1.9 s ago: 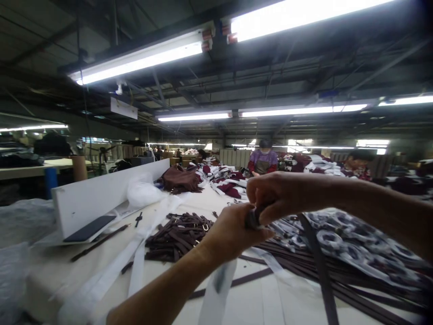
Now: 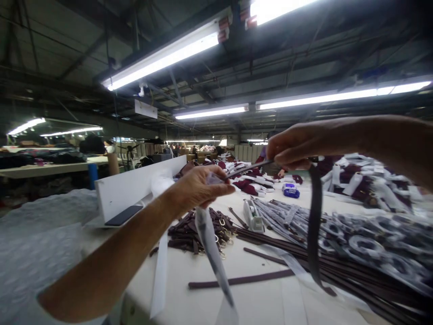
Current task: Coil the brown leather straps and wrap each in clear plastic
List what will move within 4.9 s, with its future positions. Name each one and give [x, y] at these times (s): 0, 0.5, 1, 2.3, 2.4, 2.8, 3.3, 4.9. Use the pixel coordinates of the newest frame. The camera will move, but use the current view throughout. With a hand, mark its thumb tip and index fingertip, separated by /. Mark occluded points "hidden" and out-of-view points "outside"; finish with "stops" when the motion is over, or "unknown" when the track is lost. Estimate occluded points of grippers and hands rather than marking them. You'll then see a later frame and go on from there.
brown leather strap: [288, 160] [205, 140] [177, 161] [119, 193] [125, 218] [118, 277] [126, 281] [180, 281]
clear plastic sleeve: [212, 248] [150, 260] [132, 259] [113, 246] [115, 268] [110, 294] [124, 289] [176, 289]
left hand: [242, 191]/[234, 186] [198, 171]/[191, 167] [189, 176]/[183, 170] [124, 90]/[130, 103] [122, 100]/[128, 105] [94, 101]/[121, 111] [96, 126]/[117, 126] [104, 162]/[105, 233]
right hand: [272, 161]/[272, 169] [207, 138]/[212, 147] [201, 148]/[202, 152] unknown

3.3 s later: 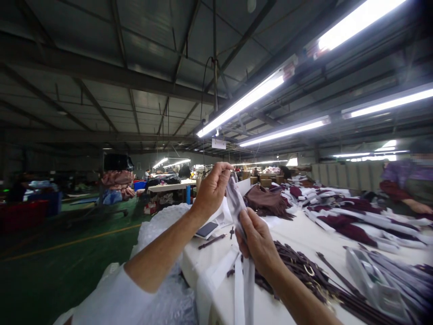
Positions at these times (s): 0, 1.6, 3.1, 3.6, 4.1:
brown leather strap: [248, 271] [288, 291] [263, 254] [261, 237] [298, 281]
clear plastic sleeve: [248, 275] [287, 296] [263, 254] [261, 237] [298, 281]
left hand: [230, 173]/[234, 170] [237, 192]/[237, 233] [260, 211]/[278, 244] [268, 168]/[280, 173] [268, 291]/[256, 292]
right hand: [241, 212]/[241, 229] [264, 236]/[256, 233] [254, 271]/[239, 268] [262, 300]/[249, 292] [377, 267]/[368, 290]

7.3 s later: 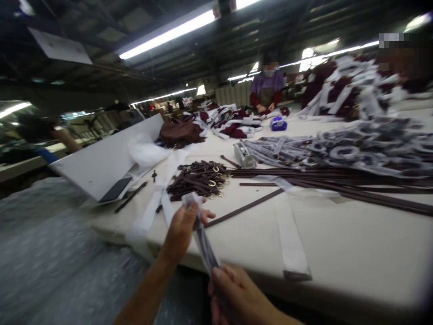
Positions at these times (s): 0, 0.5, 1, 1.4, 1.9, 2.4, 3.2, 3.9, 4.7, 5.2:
brown leather strap: [200, 230] [224, 253] [267, 230] [270, 224] [268, 225] [265, 223] [264, 224] [257, 220] [247, 214] [247, 219]
clear plastic sleeve: [200, 230] [224, 253] [267, 230] [270, 224] [268, 225] [265, 223] [264, 224] [257, 220] [247, 214] [247, 219]
tan and white paper strip: hidden hidden [334, 196] [334, 196] [334, 196] [334, 196] [328, 208] [326, 206] [284, 224] [280, 230]
left hand: [192, 207]/[202, 223] [234, 280]/[227, 271] [283, 250]/[273, 242] [287, 242]/[277, 239] [270, 236]/[277, 230] [273, 235]/[276, 232] [267, 234]/[269, 229] [261, 229]/[261, 225] [240, 209]/[243, 209] [237, 214]/[239, 209]
right hand: [206, 270]/[199, 296] [237, 265]/[247, 281] [286, 243]/[275, 238] [289, 241]/[284, 240] [285, 236]/[283, 241] [282, 232]/[282, 235] [338, 216]/[332, 214] [340, 210]/[335, 207] [308, 232]/[301, 225] unknown

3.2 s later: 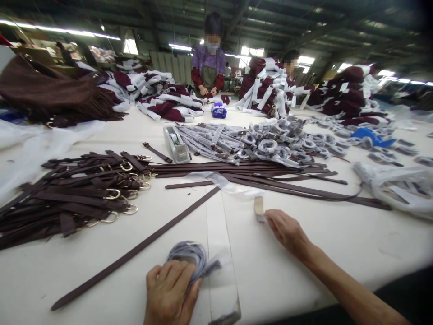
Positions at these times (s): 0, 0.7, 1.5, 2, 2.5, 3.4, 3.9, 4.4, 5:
brown leather strap: [189, 260] [177, 261] [146, 276] [143, 293] [147, 301] outside [149, 282] [159, 271] [169, 280]
clear plastic sleeve: [189, 260] [177, 261] [146, 276] [143, 293] [147, 301] outside [149, 282] [159, 271] [169, 280]
tan and white paper strip: [259, 209] [258, 208] [214, 262] [206, 282] [196, 312] [193, 302] [231, 224] [229, 250] [182, 286]
tan and white paper strip: hidden hidden [218, 256] [211, 275] [202, 301] [196, 294] [234, 212] [264, 169] [264, 169]
left hand: [192, 278]/[195, 269] [181, 277]/[182, 270] [129, 272]/[141, 265] [121, 286]/[127, 273] [130, 289]/[140, 277] outside [137, 308]/[143, 282] [138, 283]/[153, 262] [160, 294]/[169, 285]
right hand: [269, 222]/[263, 219] [271, 216]/[267, 212] [243, 285]/[234, 283] unknown

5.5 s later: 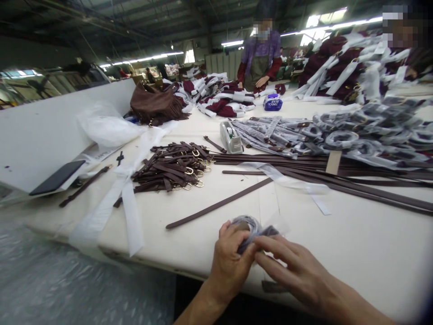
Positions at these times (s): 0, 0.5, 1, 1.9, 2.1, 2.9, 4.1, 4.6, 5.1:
brown leather strap: [247, 232] [240, 231] [237, 234] [234, 232] [233, 235] [231, 236] hidden hidden [211, 212]
clear plastic sleeve: [247, 232] [240, 231] [237, 234] [234, 232] [233, 235] [231, 236] hidden hidden [211, 212]
tan and white paper strip: [252, 244] [242, 234] [240, 230] [243, 235] [244, 236] [245, 238] hidden hidden [206, 198]
piece of clear tape: hidden hidden hidden hidden hidden hidden hidden [233, 135] [234, 145]
left hand: [257, 244]/[258, 241] [241, 242]/[249, 228] [240, 235]/[243, 219] [237, 237]/[243, 239] [239, 241]/[247, 240] [239, 246]/[248, 241] unknown
right hand: [270, 267]/[255, 263] [254, 234]/[249, 238] [247, 229]/[241, 222] [250, 233]/[246, 237] [251, 234]/[245, 239] [247, 243]/[242, 236] [239, 149]/[237, 149] [233, 131]/[235, 132] [233, 148]/[235, 154]

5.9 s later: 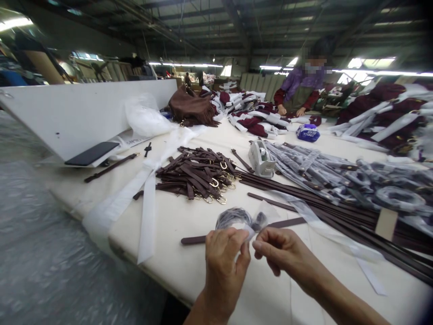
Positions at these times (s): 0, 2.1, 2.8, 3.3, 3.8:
brown leather strap: [235, 226] outside stops
clear plastic sleeve: [235, 226] outside stops
tan and white paper strip: [386, 224] [386, 224] [386, 224] [386, 219] [381, 215]
clear plastic sleeve: [317, 224] [317, 224] [317, 224] [317, 224] [309, 216]
right hand: [252, 245]/[260, 255] outside [391, 213]/[378, 206] [392, 222]/[373, 218] [368, 227]/[363, 229]

